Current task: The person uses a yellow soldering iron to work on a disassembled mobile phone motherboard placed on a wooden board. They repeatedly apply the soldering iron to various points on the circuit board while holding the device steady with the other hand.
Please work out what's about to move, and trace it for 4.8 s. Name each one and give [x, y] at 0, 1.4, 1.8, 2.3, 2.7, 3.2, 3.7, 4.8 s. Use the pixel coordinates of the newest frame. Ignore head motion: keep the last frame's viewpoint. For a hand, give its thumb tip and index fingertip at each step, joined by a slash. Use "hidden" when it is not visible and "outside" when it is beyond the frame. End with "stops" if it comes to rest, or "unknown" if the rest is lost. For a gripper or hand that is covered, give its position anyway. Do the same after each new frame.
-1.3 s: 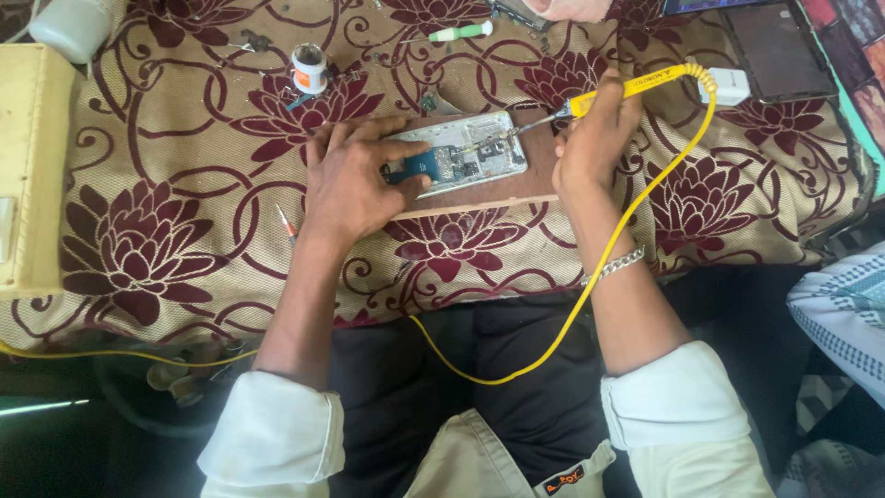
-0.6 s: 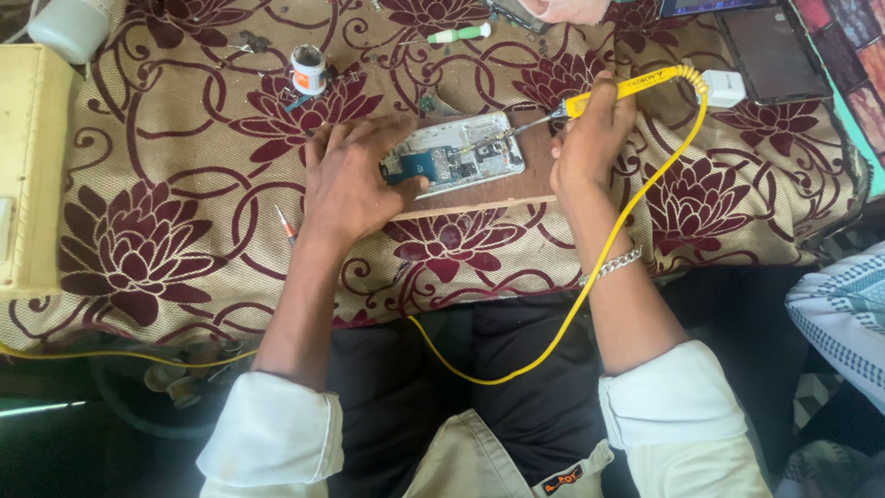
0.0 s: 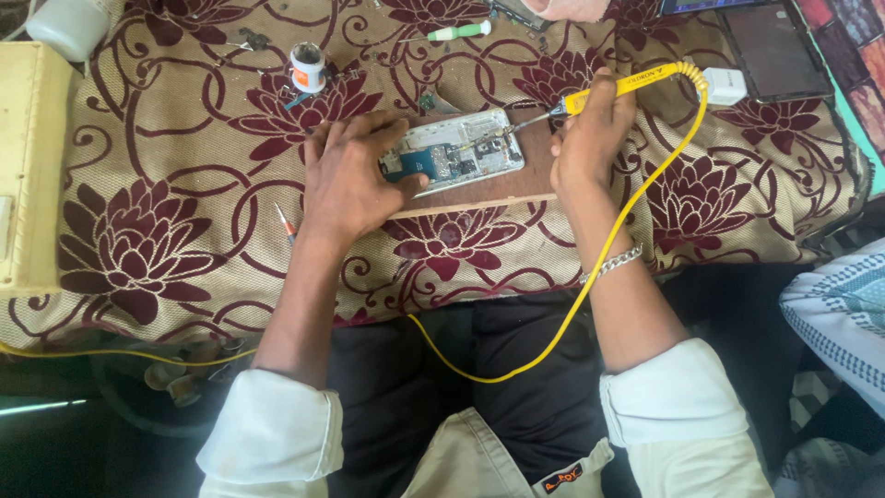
left hand: [418, 187]/[401, 125] [416, 185]/[409, 146] stops

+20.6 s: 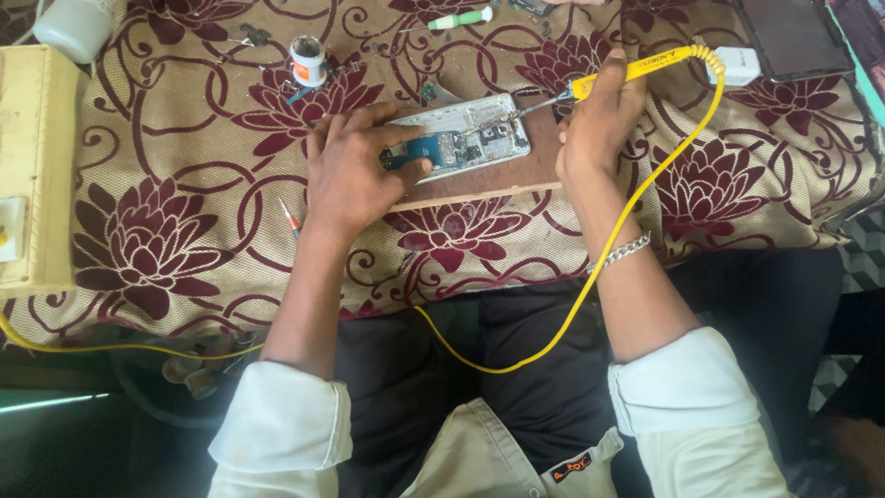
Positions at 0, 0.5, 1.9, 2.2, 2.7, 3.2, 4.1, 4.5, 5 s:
yellow soldering iron: [603, 79] [601, 79] [603, 78] [602, 79] [599, 79] [599, 86] [621, 145] [592, 206] [551, 222]
left hand: [426, 173]/[418, 133] [425, 173]/[417, 135] [426, 172]/[418, 134] [426, 173]/[418, 136] [427, 172]/[419, 133] [426, 171]/[417, 137] [422, 175]/[412, 139] [432, 204]/[413, 139] [429, 194]/[411, 144]
right hand: [623, 52]/[607, 63] [621, 52]/[605, 67] [620, 50]/[604, 71] [618, 54]/[605, 65] [613, 58]/[606, 52] [619, 69]/[612, 63] [652, 136]/[630, 130] [593, 219]/[601, 190] [546, 231]/[554, 213]

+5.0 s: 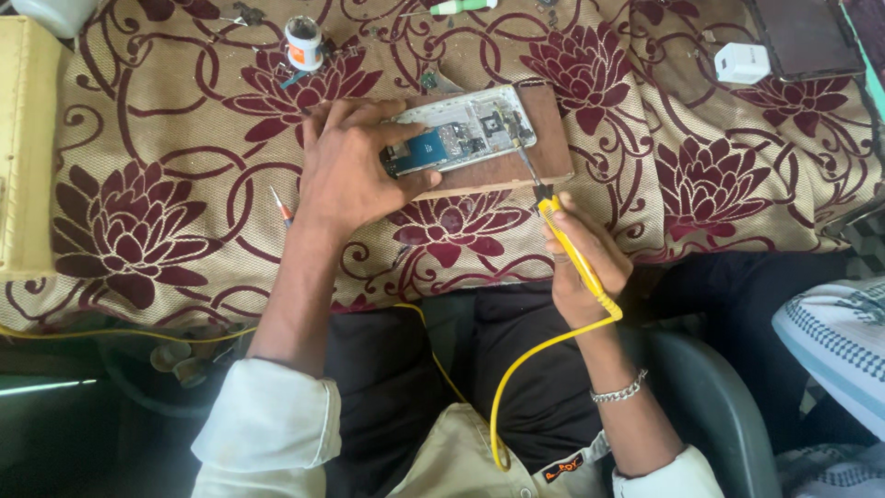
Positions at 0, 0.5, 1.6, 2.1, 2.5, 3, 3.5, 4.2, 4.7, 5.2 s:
yellow soldering iron: [557, 221] [559, 227] [614, 242] [601, 215] [589, 212] [552, 221] [562, 243] [607, 224] [569, 209] [577, 217]
right hand: [551, 230]/[561, 212] [550, 236]/[559, 219] [622, 258]/[627, 225] [614, 224]/[615, 204] [592, 223]/[594, 202] [546, 230]/[552, 212] [555, 253]/[557, 239] [627, 237]/[624, 212] [596, 209]/[571, 199] [607, 214]/[573, 213]

